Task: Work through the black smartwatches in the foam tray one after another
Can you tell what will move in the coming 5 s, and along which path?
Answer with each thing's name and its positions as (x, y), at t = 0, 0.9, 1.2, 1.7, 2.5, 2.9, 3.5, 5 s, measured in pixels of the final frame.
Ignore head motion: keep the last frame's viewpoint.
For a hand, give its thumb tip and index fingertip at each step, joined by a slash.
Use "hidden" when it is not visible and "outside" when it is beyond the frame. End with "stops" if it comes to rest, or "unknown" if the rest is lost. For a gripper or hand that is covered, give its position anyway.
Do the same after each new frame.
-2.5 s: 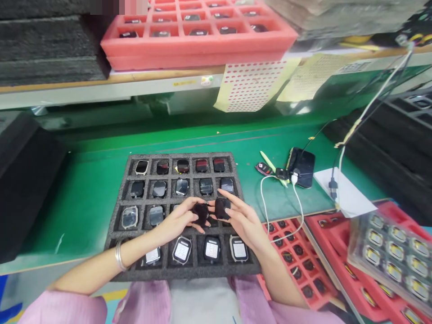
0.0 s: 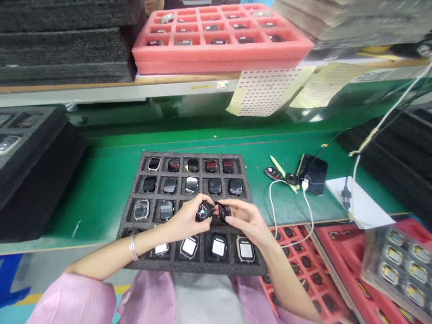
black smartwatch: (204, 212) (204, 211) (204, 210) (201, 212) (207, 205) (208, 207) (211, 212) (235, 178)
black smartwatch: (224, 212) (224, 212) (225, 212) (226, 215) (232, 205) (231, 206) (238, 216) (245, 215)
left hand: (209, 218)/(214, 205) (208, 220)/(213, 207) (209, 217)/(213, 206) (209, 217)/(212, 206) (209, 207)/(213, 196) (210, 209)/(214, 199) (217, 211)/(217, 202) (203, 202)/(201, 190)
right hand: (226, 218)/(220, 201) (226, 220)/(220, 201) (227, 220)/(221, 202) (228, 221)/(222, 204) (234, 204)/(229, 186) (233, 204)/(228, 187) (237, 224)/(234, 200) (231, 176)/(227, 170)

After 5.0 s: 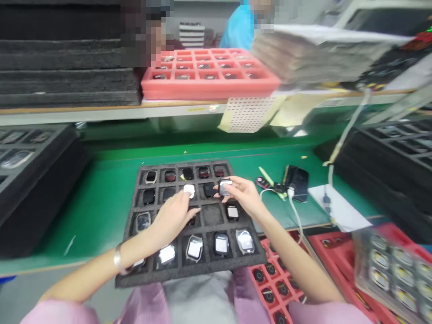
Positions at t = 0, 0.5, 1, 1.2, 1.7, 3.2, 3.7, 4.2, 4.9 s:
black smartwatch: (225, 187) (226, 198) (214, 196) (211, 194) (207, 190) (211, 202) (207, 195) (211, 196) (208, 192)
black smartwatch: (192, 219) (191, 209) (190, 200) (194, 194) (190, 196) hidden (186, 195) stops
right hand: (222, 185)/(219, 180) (229, 197)/(218, 188) (221, 198)/(206, 183) (217, 196)/(205, 183) (211, 189)/(204, 177) (216, 208)/(202, 191) (211, 195)/(202, 183) (213, 184)/(202, 191) (209, 195)/(205, 178)

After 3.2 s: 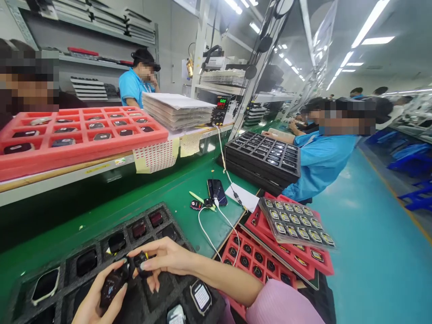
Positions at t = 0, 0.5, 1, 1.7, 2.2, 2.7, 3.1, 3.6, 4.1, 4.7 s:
black smartwatch: (141, 264) (136, 256) (142, 253) (138, 250) (136, 257) stops
right hand: (146, 268)/(128, 255) (138, 255)/(127, 243) (140, 237)/(130, 252) (139, 254)/(130, 233) (135, 261)/(125, 246) stops

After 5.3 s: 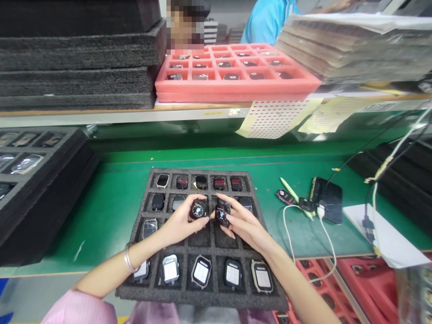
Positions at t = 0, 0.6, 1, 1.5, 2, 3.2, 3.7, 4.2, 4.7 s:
black smartwatch: (222, 214) (226, 216) (225, 213) (227, 216) (230, 221) (225, 231) (225, 231) hidden hidden
black smartwatch: (198, 210) (202, 210) (202, 211) (202, 211) (202, 211) (200, 231) (197, 232) (193, 234) (190, 236)
silver-framed smartwatch: (150, 228) (150, 228) (150, 228) (150, 228) (150, 228) (150, 228) (155, 223) (157, 217) (160, 211)
black smartwatch: hidden hidden hidden hidden hidden hidden (172, 227) (177, 218) (183, 207)
left hand: (207, 217)/(206, 200) (204, 213)/(208, 199) (202, 215)/(208, 200) (203, 216)/(208, 201) (206, 213)/(206, 202) (207, 248)/(210, 219) (155, 220)/(151, 220) (165, 218)/(162, 212) (165, 209)/(169, 194)
right hand: (227, 215)/(218, 196) (230, 202)/(221, 204) (232, 202)/(220, 200) (220, 216)/(217, 206) (224, 232)/(221, 207) (223, 272)/(216, 257) (165, 218)/(170, 221) unknown

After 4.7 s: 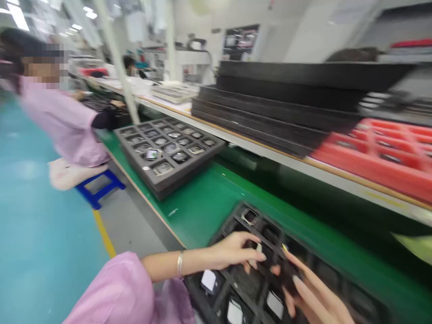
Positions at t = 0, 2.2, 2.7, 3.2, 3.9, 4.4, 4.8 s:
silver-framed smartwatch: (254, 251) hidden (251, 260) (255, 262) (253, 264) (245, 262) (245, 263)
black smartwatch: (289, 274) hidden (287, 291) (286, 287) (284, 287) (279, 287) (278, 291)

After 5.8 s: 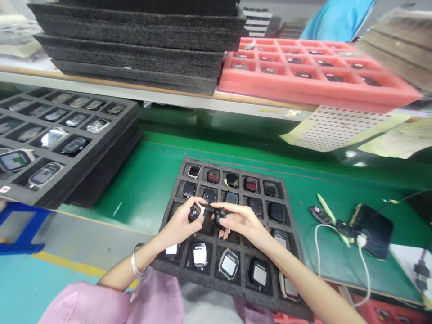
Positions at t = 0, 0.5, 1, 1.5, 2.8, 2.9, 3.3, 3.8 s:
silver-framed smartwatch: (196, 212) (195, 211) (193, 211) (197, 210) (182, 207) (180, 207) (178, 208) (183, 210)
black smartwatch: (220, 217) (220, 218) (221, 221) (219, 220) (207, 216) stops
black smartwatch: (210, 194) (210, 194) (210, 194) (210, 194) (210, 194) (210, 194) (206, 192) (224, 189)
left hand: (202, 217)/(206, 204) (201, 216)/(205, 203) (201, 216)/(204, 202) (201, 212)/(203, 196) (185, 210)/(188, 193) (183, 208)/(185, 193) (181, 206)/(184, 195) (186, 219)/(189, 196)
right hand: (219, 220)/(210, 205) (219, 220)/(210, 204) (221, 224)/(210, 207) (223, 222)/(210, 204) (206, 230)/(201, 205) (203, 229)/(197, 205) (203, 195)/(201, 187) (213, 192)/(214, 192)

